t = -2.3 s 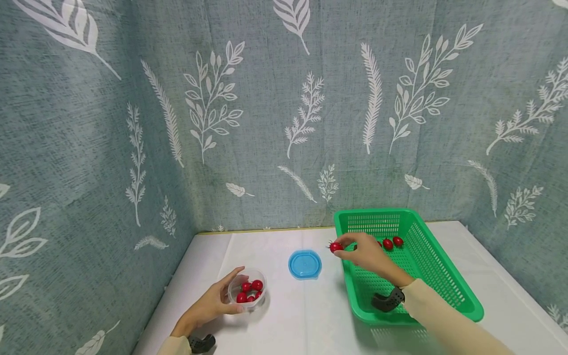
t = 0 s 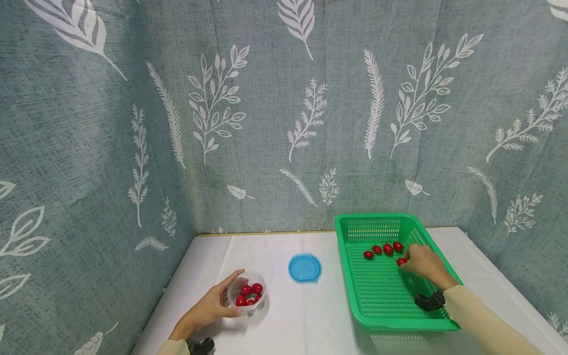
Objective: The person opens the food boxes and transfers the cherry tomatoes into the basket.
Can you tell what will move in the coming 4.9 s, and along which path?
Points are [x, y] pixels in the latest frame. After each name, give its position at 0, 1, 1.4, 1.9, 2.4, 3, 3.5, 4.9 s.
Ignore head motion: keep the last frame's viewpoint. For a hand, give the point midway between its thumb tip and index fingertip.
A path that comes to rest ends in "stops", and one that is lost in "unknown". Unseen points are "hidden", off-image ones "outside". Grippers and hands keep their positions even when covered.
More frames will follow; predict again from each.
right hand: [396, 266] [391, 257] [370, 251] [343, 245] [319, 250] [291, 260] [268, 272] [245, 292]

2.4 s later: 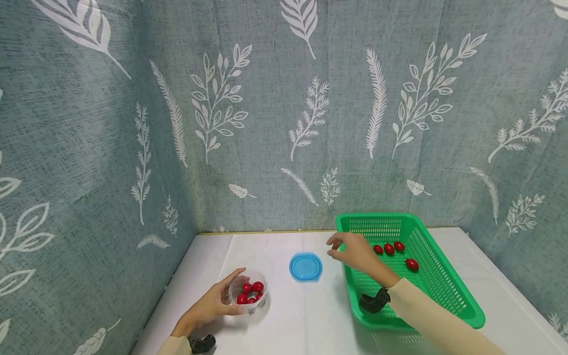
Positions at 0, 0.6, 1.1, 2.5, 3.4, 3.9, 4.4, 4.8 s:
right hand: [320, 249] [292, 259] [270, 271] [247, 290] stops

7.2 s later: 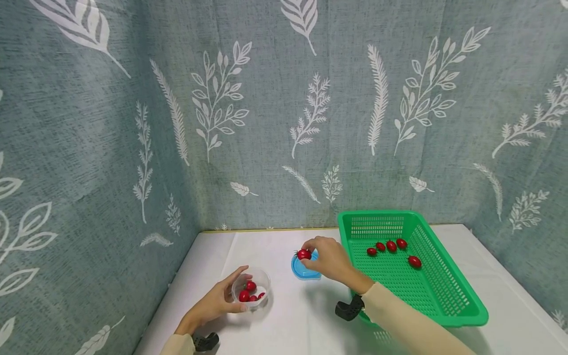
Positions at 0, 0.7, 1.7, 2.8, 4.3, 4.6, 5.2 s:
red cherry tomato: [304, 255] [334, 246] [373, 247] [397, 253] hidden [402, 260] [402, 260]
right hand: [294, 256] [324, 249] [363, 249] [388, 257] [354, 242] [338, 241] [293, 255]

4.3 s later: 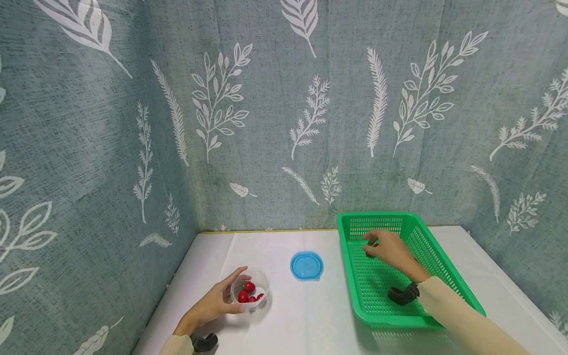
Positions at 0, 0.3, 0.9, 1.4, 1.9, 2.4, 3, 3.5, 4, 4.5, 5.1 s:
right hand: [353, 243] [337, 242] [292, 256] [258, 276] [244, 284] [240, 297] [238, 298] [239, 299] [240, 299] [238, 298] [244, 289]

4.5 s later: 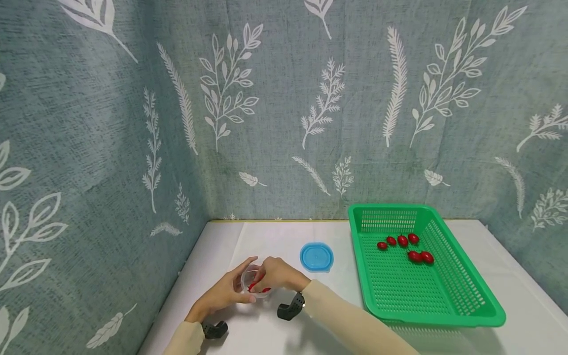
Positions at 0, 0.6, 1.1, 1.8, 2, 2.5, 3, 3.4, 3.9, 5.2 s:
red cherry tomato: [253, 286] [260, 280] [272, 264] [292, 254] [300, 252] [320, 245] [340, 240] [357, 238] [373, 237] [396, 246]
right hand: [248, 289] [254, 280] [264, 266] [284, 257] [292, 254] [310, 246] [330, 241] [346, 240] [364, 237] [388, 248]

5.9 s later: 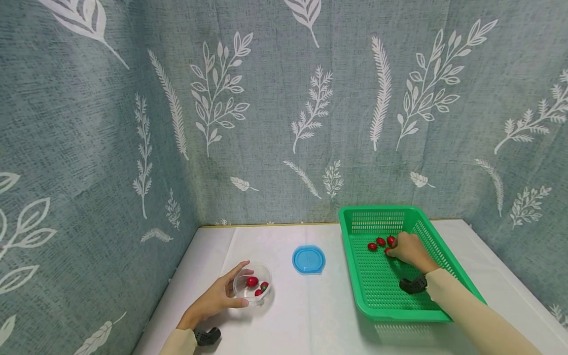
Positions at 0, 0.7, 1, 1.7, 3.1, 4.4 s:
right hand: [384, 252] [358, 237] [340, 236] [297, 251] [253, 279] [247, 294]

